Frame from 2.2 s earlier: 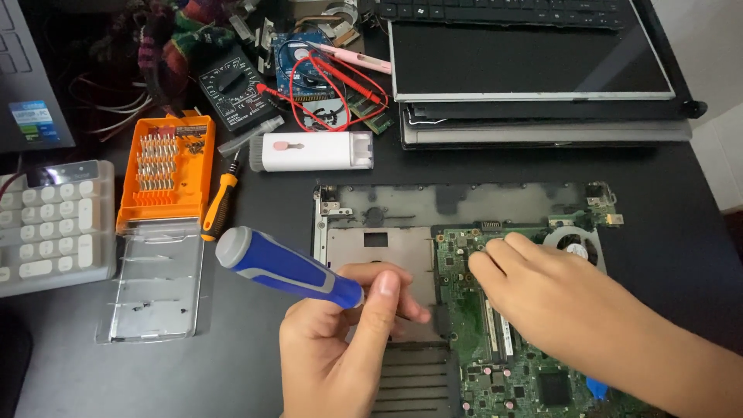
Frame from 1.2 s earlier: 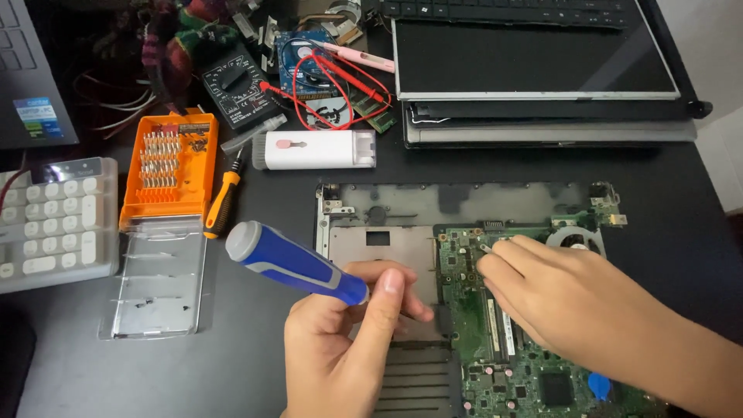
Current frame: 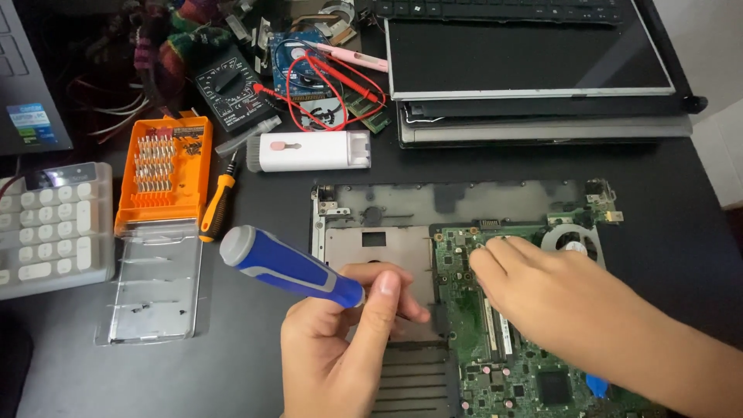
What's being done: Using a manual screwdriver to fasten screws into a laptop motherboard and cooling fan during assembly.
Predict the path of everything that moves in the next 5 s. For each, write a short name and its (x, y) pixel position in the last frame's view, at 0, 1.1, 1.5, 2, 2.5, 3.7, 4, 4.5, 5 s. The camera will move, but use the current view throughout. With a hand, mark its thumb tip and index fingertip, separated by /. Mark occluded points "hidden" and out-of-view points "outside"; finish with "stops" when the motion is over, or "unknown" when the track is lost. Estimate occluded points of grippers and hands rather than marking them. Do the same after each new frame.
blue and grey screwdriver: (298, 269) (309, 266) (375, 211) (519, 206) (526, 212) (551, 226) (539, 247) (549, 226) (544, 236)
left hand: (390, 277)/(414, 290) (395, 278)/(419, 288) (454, 268)/(463, 272) (538, 259)/(520, 254) (532, 260)/(517, 260) (531, 274)/(521, 270) (517, 268)/(528, 273) (530, 275)/(521, 272) (527, 286)/(523, 280)
right hand: (505, 276)/(512, 294) (518, 274)/(504, 286) (565, 197)/(539, 204) (633, 162)/(596, 177) (581, 198)/(543, 169) (540, 297)/(609, 228) (573, 279)/(562, 183) (562, 266)/(564, 174) (584, 228)/(545, 192)

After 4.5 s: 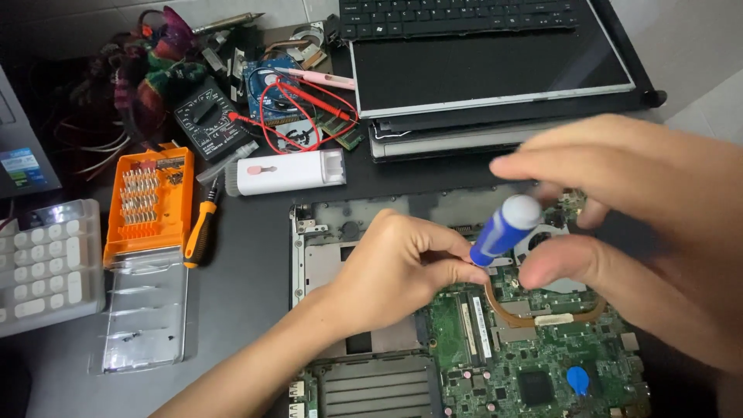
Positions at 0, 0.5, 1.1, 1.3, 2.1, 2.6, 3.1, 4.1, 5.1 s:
blue and grey screwdriver: (502, 233) (496, 243) (495, 247) (503, 240) (495, 274) (505, 253) (499, 254) (497, 271) (517, 253)
left hand: (492, 280)/(485, 278) (489, 291)/(488, 285) (465, 272)/(491, 279) (490, 290)/(491, 275) (483, 291)/(482, 288) (480, 289)/(479, 287) (478, 285)/(483, 284) (479, 292)/(478, 292) (478, 286)/(484, 288)
right hand: (507, 272)/(503, 185) (525, 235)/(482, 204) (525, 252)/(473, 220) (520, 241)/(487, 204) (505, 289)/(518, 267) (484, 276)/(560, 264) (493, 279)/(557, 257) (494, 292)/(561, 278) (499, 277)/(571, 274)

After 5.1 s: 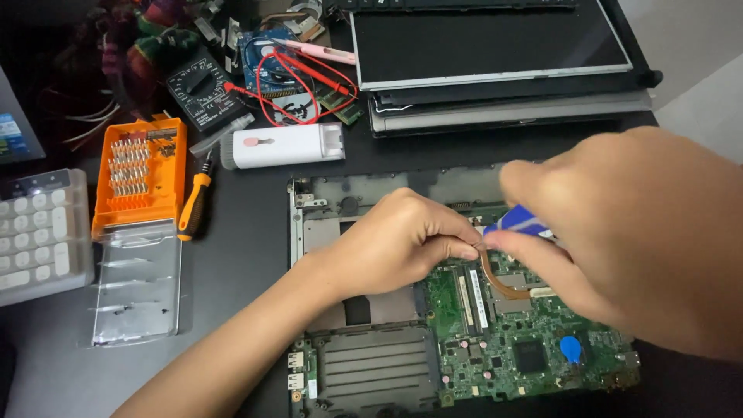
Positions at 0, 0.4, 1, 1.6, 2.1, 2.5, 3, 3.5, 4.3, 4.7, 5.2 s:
blue and grey screwdriver: (515, 223) (498, 244) (519, 220) (520, 222) (241, 262) outside outside outside outside outside outside
left hand: (476, 256)/(482, 258) (472, 255)/(481, 261) (476, 259)/(485, 259) (474, 259)/(477, 261) (338, 285)/(317, 303) (6, 348)/outside (39, 344)/(30, 362) (46, 346)/(44, 356) (43, 338)/(41, 345) (36, 337)/(34, 348) (104, 304)/(105, 317)
right hand: (496, 248)/(568, 242) (485, 259)/(549, 237) (489, 240)/(558, 230) (504, 239)/(553, 213) (231, 288)/(266, 262) (67, 314)/(106, 309) (77, 329)/(95, 327) (85, 329)/(106, 328) (97, 338)/(105, 333) (79, 342)/(88, 336) (220, 232)/(210, 235)

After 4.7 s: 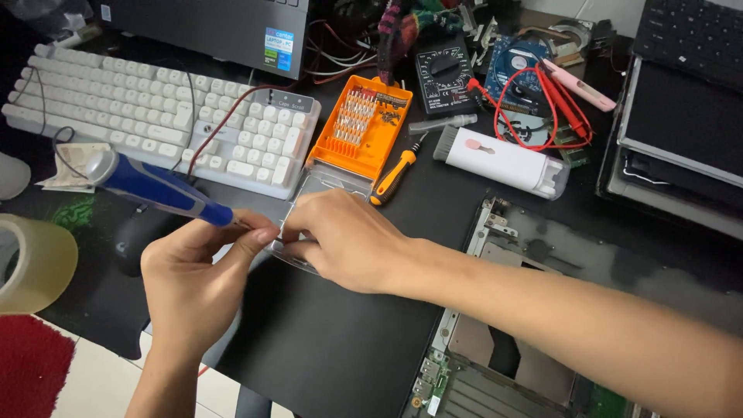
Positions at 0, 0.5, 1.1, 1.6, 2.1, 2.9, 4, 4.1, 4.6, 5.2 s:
blue and grey screwdriver: (166, 192) (214, 201) (574, 268) outside outside outside outside outside outside outside
left hand: (267, 231)/(264, 240) (342, 240)/(336, 250) (712, 385)/(687, 387) outside outside outside outside outside outside outside
right hand: (285, 249)/(287, 246) (478, 235)/(455, 228) (663, 400)/(717, 310) outside outside outside outside outside outside outside

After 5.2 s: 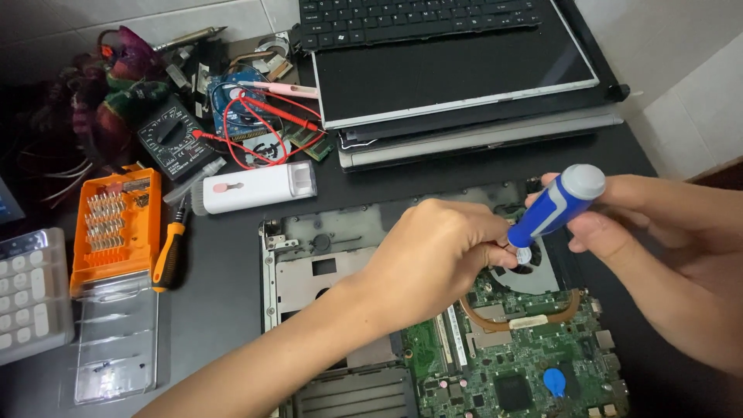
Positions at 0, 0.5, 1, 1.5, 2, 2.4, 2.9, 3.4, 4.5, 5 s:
blue and grey screwdriver: (551, 209) (553, 211) (558, 222) (554, 222) (549, 229) (550, 204) (545, 217) (550, 230) (550, 222) (553, 216)
left hand: (511, 256)/(507, 261) (511, 255)/(504, 263) (512, 261)/(519, 264) (520, 265)/(519, 261) (510, 262)/(523, 258) (522, 263)/(518, 256) (517, 269)/(524, 256) (492, 254)/(527, 252) (517, 266)/(515, 256) (512, 261)/(522, 255)
right hand: (573, 222)/(551, 180) (578, 220)/(557, 183) (625, 205)/(566, 185) (556, 241)/(595, 186) (589, 252)/(531, 227) (528, 206)/(547, 118) (565, 219)/(531, 187) (692, 210)/(640, 155) (542, 254)/(586, 212) (582, 213)/(543, 178)

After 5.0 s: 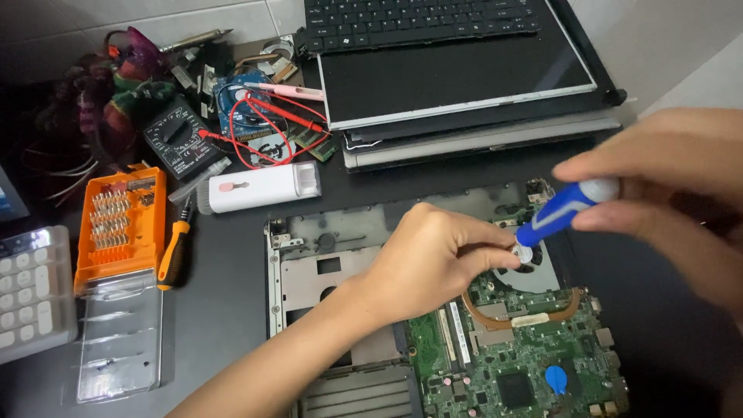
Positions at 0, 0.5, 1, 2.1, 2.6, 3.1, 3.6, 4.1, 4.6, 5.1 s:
blue and grey screwdriver: (555, 215) (550, 235) (552, 218) (549, 219) (537, 242) (541, 243) (559, 230) (548, 240) (551, 239) (552, 233)
left hand: (514, 259)/(524, 253) (495, 255)/(517, 257) (521, 264)/(514, 257) (514, 262)/(507, 262) (506, 264)/(505, 262) (444, 230)/(442, 237) stops
right hand: (584, 211)/(546, 177) (575, 263)/(513, 199) (538, 235)/(569, 219) (551, 232)/(553, 203) (538, 252)/(541, 242) (545, 260)/(554, 239) (533, 256)/(576, 223) (560, 261)/(573, 234) (556, 269)/(546, 232) (545, 258)/(561, 236)

